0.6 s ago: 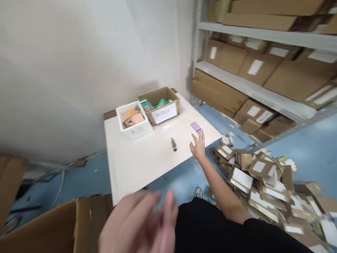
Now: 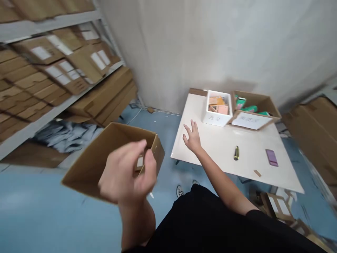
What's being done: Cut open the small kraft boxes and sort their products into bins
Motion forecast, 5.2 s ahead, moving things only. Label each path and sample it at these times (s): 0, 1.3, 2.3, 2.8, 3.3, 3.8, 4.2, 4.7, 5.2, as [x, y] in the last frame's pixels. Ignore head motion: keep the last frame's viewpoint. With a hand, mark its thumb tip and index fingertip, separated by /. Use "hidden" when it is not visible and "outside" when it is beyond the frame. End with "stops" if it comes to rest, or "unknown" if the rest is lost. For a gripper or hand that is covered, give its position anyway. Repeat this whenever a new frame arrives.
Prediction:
small kraft box with white label: hidden [110, 163] [138, 161] [138, 163] [121, 158] [107, 145] [147, 122] [212, 137] [213, 140]
left hand: [149, 165]/[140, 151] [104, 180]/[97, 177] [141, 166]/[137, 167] [141, 167]/[135, 169] [124, 165]/[118, 166] [109, 156]/[101, 153] [142, 133]/[137, 125] [204, 138]/[203, 134] [206, 141]/[204, 132]
right hand: [185, 136]/[183, 125] [118, 152]/[112, 146] [143, 156]/[140, 154] [143, 158]/[140, 155] [131, 153]/[125, 152] [124, 140]/[115, 136] [162, 127]/[159, 120] [221, 146]/[219, 141] [217, 145]/[219, 137]

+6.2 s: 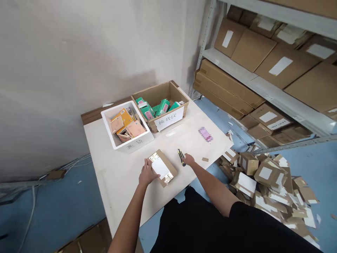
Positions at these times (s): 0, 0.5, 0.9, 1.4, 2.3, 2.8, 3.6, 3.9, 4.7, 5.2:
small kraft box with white label: [162, 168] [165, 165] [163, 167] [163, 164] [163, 162] [162, 163] [161, 163] [165, 161] [167, 157] [166, 161]
black and yellow utility knife: [182, 157] [173, 149] [157, 154] [169, 163] [180, 150] [182, 155] [181, 157] [182, 160] [184, 154] [182, 150]
left hand: [158, 175]/[149, 159] [163, 172]/[150, 160] [165, 171]/[153, 160] [165, 171]/[154, 160] [163, 172]/[157, 165] [166, 170]/[164, 162] [166, 170]/[164, 161] [159, 164]/[156, 158] [168, 168]/[168, 153] [171, 165]/[167, 160]
right hand: [182, 158]/[184, 156] [173, 148]/[172, 146] [157, 160]/[156, 156] [170, 171]/[168, 165] [176, 147]/[177, 150] [175, 152]/[180, 157] [179, 157]/[183, 162] [176, 159]/[180, 159] [178, 156]/[183, 154] [180, 148]/[182, 150]

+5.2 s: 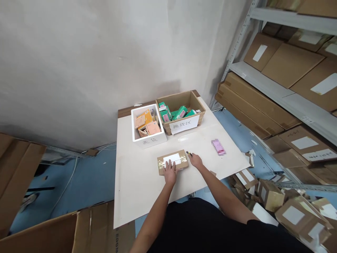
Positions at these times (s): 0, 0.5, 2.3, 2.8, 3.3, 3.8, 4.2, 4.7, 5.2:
small kraft box with white label: [173, 162] [173, 161] [150, 172] [146, 174] [154, 173] [153, 174] [155, 172] [154, 168] [153, 167]
black and yellow utility knife: [190, 156] [190, 157] [163, 171] [157, 173] [150, 161] [151, 166] [166, 183] [169, 162] [174, 168]
left hand: [177, 168]/[174, 161] [177, 168]/[174, 162] [147, 181]/[144, 172] [146, 183]/[142, 168] [153, 181]/[148, 167] [152, 181]/[147, 167] [152, 181]/[147, 167] [154, 180]/[148, 172] [153, 174]/[153, 165]
right hand: [188, 153]/[190, 156] [187, 157]/[189, 161] [154, 167]/[157, 169] [150, 170]/[152, 171] [147, 163]/[149, 162] [151, 174]/[152, 169] [165, 188]/[165, 185] [163, 166]/[168, 163] [169, 161]/[171, 166]

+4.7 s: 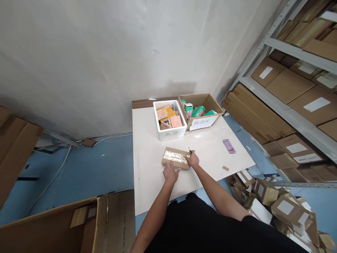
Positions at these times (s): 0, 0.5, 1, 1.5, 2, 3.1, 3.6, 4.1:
black and yellow utility knife: [191, 153] [196, 159] [195, 157] [196, 164] [189, 147] [195, 159] [197, 165] [208, 157]
left hand: [178, 168]/[170, 161] [176, 163]/[174, 156] [176, 163]/[175, 156] [174, 159]/[173, 152] [169, 162]/[170, 158] [182, 167]/[179, 159] [182, 167]/[179, 159] [177, 161]/[173, 152]
right hand: [185, 156]/[190, 154] [192, 152]/[193, 157] [188, 154]/[192, 157] [193, 159]/[194, 163] [184, 149]/[190, 147] [191, 156]/[194, 161] [193, 162]/[197, 168] [211, 159]/[210, 158]

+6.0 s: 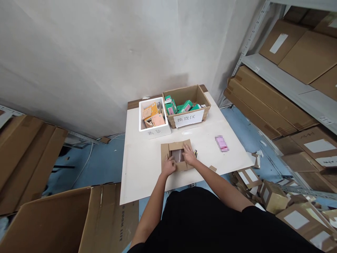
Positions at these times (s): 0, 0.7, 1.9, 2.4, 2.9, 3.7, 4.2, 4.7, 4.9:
small kraft box with white label: [177, 156] [175, 155] [159, 160] [143, 159] [136, 162] [131, 163] stops
flat peach-pink product packet: [177, 155] [177, 155] [159, 162] [158, 154] [168, 158] [167, 158] [169, 157] [163, 141] [156, 135]
clear plastic wrap: [177, 155] [177, 155] [158, 160] [151, 151] [172, 148] [189, 148] [185, 147] hidden hidden
left hand: [175, 165]/[176, 165] [176, 172]/[175, 173] [155, 177]/[154, 179] [138, 176]/[137, 178] [132, 175]/[136, 172] [165, 164]/[163, 161] [165, 161]/[165, 160] [155, 150]/[153, 142] [147, 147]/[144, 136]
right hand: [184, 156]/[180, 154] [179, 148]/[176, 139] [158, 166]/[157, 158] [154, 149]/[151, 148] [172, 166]/[170, 158] [185, 158]/[187, 150] [180, 160]/[180, 155] [165, 141]/[165, 134] [160, 140]/[160, 130]

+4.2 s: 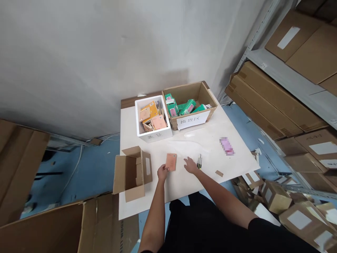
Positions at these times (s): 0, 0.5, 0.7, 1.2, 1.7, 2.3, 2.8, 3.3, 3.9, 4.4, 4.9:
flat peach-pink product packet: [171, 162] [167, 150] [159, 146] [159, 139] [160, 135] [169, 139] [157, 129] [157, 124] stops
clear plastic wrap: [189, 150] hidden hidden hidden hidden hidden hidden hidden [185, 150] [183, 161] [172, 171]
left hand: [168, 167]/[168, 166] [161, 162]/[157, 151] [152, 161]/[148, 146] [151, 154]/[145, 141] [154, 149]/[148, 133] [176, 148]/[170, 136] [149, 136]/[146, 128] [132, 133]/[128, 127] [175, 159]/[176, 151] [177, 179]/[173, 169] [167, 189]/[165, 177]
right hand: [185, 166]/[183, 159] [172, 152]/[171, 142] [169, 153]/[167, 139] [166, 149]/[165, 135] [172, 142]/[173, 127] [178, 152]/[171, 144] [162, 132]/[162, 124] [159, 128]/[157, 121] [202, 160]/[200, 153] [196, 170]/[192, 163] [186, 180]/[184, 173]

